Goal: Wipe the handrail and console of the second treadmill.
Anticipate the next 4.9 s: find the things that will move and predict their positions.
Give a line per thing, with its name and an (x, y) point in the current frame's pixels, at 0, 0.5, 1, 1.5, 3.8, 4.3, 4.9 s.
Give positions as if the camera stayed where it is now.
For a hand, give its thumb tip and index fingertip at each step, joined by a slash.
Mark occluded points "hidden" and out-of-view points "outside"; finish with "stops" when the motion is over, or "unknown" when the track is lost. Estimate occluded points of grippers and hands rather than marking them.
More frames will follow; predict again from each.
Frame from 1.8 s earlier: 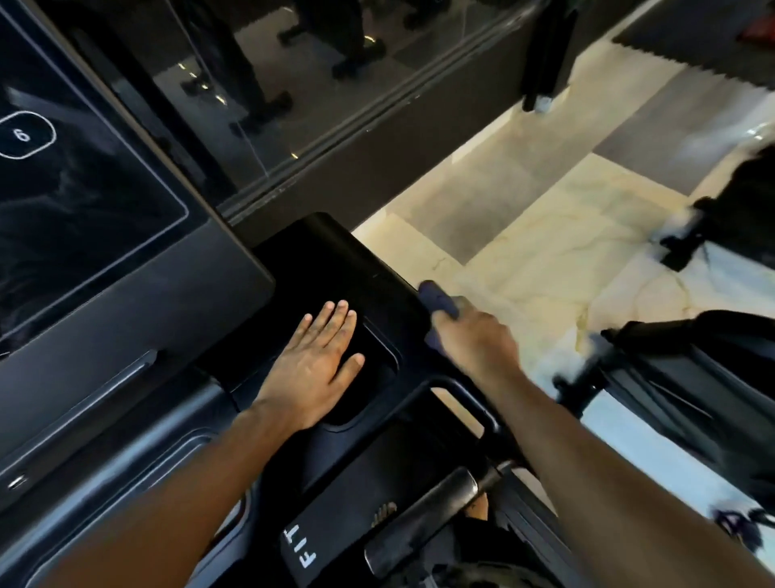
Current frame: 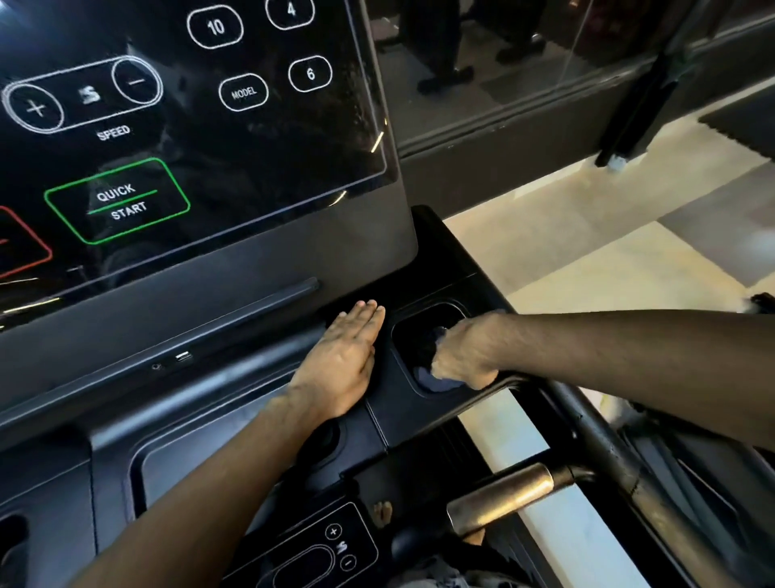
dark blue cleaning cloth: hidden hidden (446, 328) hidden hidden (514, 334) (545, 335)
left hand: (369, 342)/(379, 297) (371, 342)/(379, 299) (370, 344)/(378, 301) (370, 346)/(379, 303) (392, 356)/(398, 313) (466, 350)/(474, 309) (502, 347)/(506, 308)

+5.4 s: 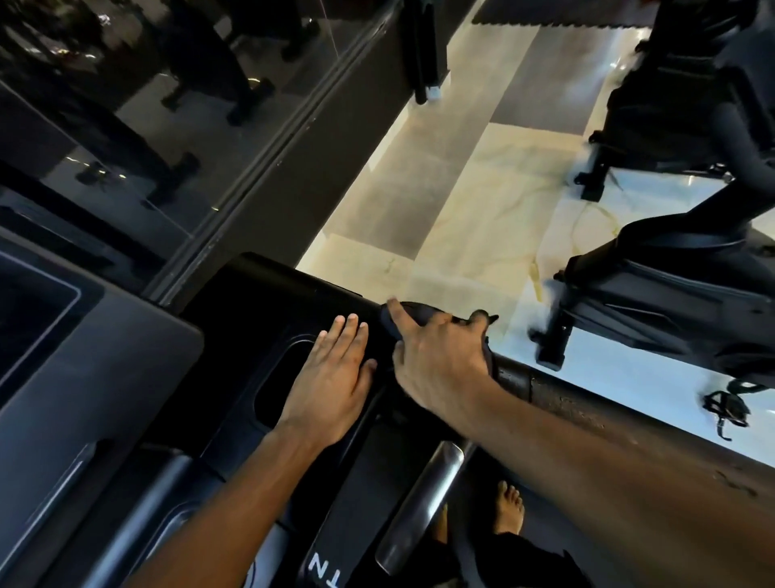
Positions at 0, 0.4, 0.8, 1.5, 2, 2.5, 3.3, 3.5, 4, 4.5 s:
dark blue cleaning cloth: (426, 318) (434, 339) (462, 342) (551, 368) (536, 373) (577, 393) (678, 424) (613, 409) outside (715, 448)
left hand: (372, 356)/(363, 318) (380, 357)/(375, 318) (396, 364)/(392, 322) (426, 378)/(423, 332) (447, 392)/(445, 342) (480, 408)/(476, 353) (531, 437)/(528, 373) (546, 444)/(543, 379) (586, 464)/(581, 391) (626, 480)/(620, 408)
right hand: (409, 330)/(422, 299) (430, 316)/(440, 322) (471, 328)/(479, 334) (491, 357)/(503, 350) (526, 374)/(533, 359) (534, 392)/(544, 377) (659, 420)/(659, 414) (619, 429)/(622, 413) (729, 440)/(738, 441) (750, 466)/(743, 451)

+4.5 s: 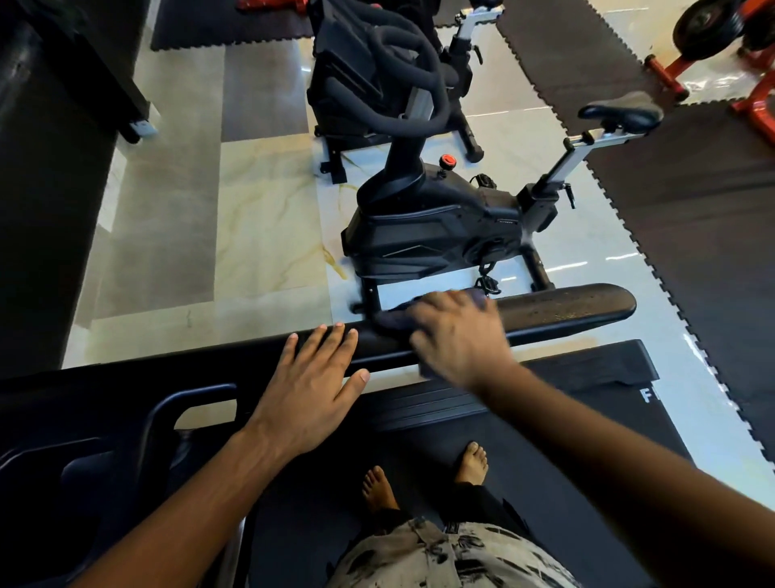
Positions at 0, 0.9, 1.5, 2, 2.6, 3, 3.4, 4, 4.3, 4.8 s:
dark blue cleaning cloth: (421, 313) (471, 307) (504, 302) (581, 278) (633, 291) (574, 348) (564, 331) (530, 332) (514, 333) (462, 353)
left hand: (366, 369)/(355, 322) (427, 358)/(411, 312) (466, 349)/(450, 305) (499, 346)/(478, 302) (538, 335)/(532, 299) (557, 328)/(563, 304) (560, 320)/(566, 304) (524, 323)/(531, 306) (504, 326)/(508, 308) (452, 335)/(458, 318)
right hand: (435, 311)/(438, 305) (466, 325)/(462, 314) (501, 312)/(496, 302) (559, 284)/(552, 281) (634, 310)/(640, 287) (585, 343)/(601, 327) (575, 333)/(591, 328) (539, 338)/(556, 335) (516, 340)/(542, 336) (469, 350)/(494, 345)

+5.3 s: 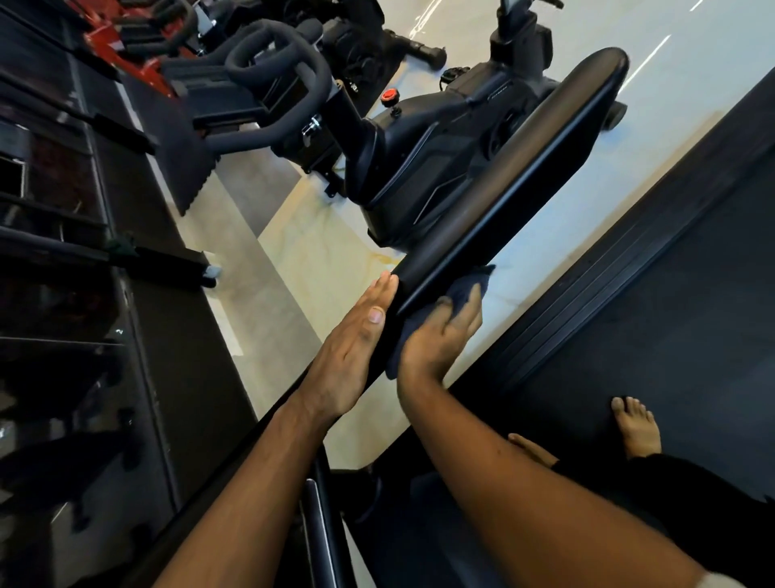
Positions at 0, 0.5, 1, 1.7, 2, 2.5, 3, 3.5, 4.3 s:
dark blue cleaning cloth: (434, 310) (393, 346) (382, 365) (350, 405) (344, 397) (370, 340) (525, 262) (539, 229) (542, 209)
left hand: (380, 309)/(392, 281) (342, 337)/(361, 309) (307, 374)/(329, 345) (267, 409)/(299, 384) (250, 432)/(279, 400) (278, 383)/(312, 357) (456, 227)/(470, 195) (529, 164)/(538, 113) (500, 202)/(508, 149)
right hand: (445, 296)/(466, 279) (398, 335)/(426, 307) (396, 349)/(419, 334) (357, 383)/(376, 366) (324, 410)/(357, 362) (367, 346)/(377, 295) (548, 242)/(560, 222) (564, 185)/(553, 180) (559, 191)/(545, 189)

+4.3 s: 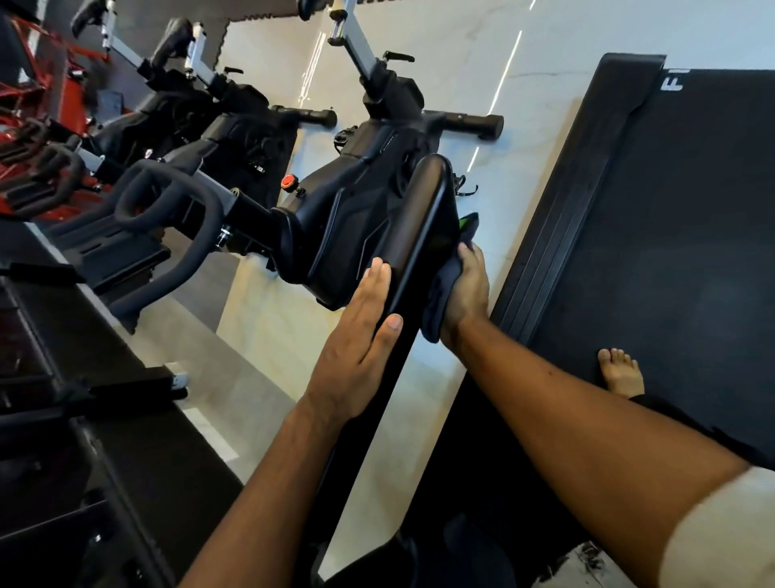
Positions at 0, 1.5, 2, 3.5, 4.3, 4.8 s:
dark blue cleaning cloth: (443, 281) (408, 389) (384, 447) (349, 551) outside outside
left hand: (392, 317)/(383, 266) (346, 419)/(337, 370) (328, 462)/(319, 416) outside/(265, 550) outside outside
right hand: (451, 263)/(440, 261) (413, 352)/(402, 357) (389, 402)/(374, 407) (334, 517)/(338, 513) outside outside

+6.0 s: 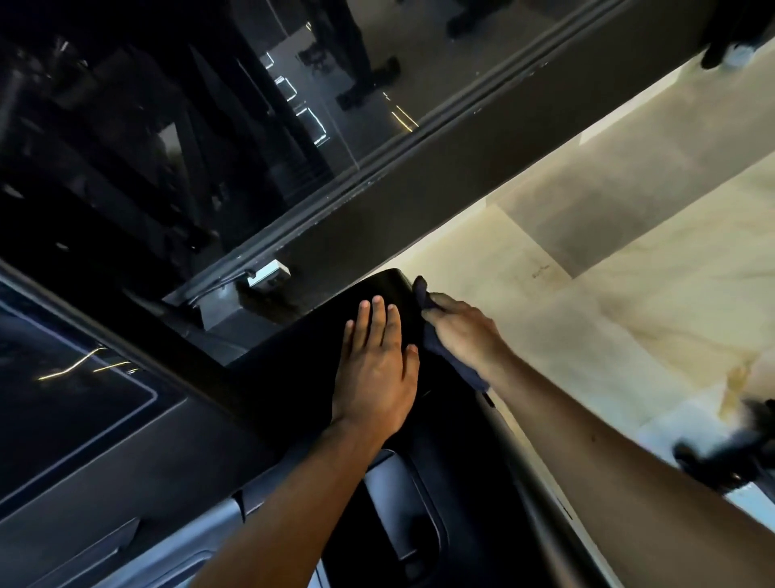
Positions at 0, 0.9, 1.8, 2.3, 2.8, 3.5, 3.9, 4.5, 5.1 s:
dark blue cleaning cloth: (441, 339) (485, 399) (507, 444) (511, 463) (600, 565) outside outside outside outside
left hand: (409, 343)/(389, 299) (436, 396)/(418, 343) (469, 444)/(452, 384) (488, 472)/(470, 406) (517, 505)/(496, 434) (567, 578)/(538, 492) outside/(562, 527) outside/(597, 586) outside
right hand: (425, 315)/(419, 305) (477, 366)/(470, 361) (514, 424)/(506, 419) (528, 471)/(519, 441) (578, 526)/(577, 519) outside outside/(607, 577) outside outside

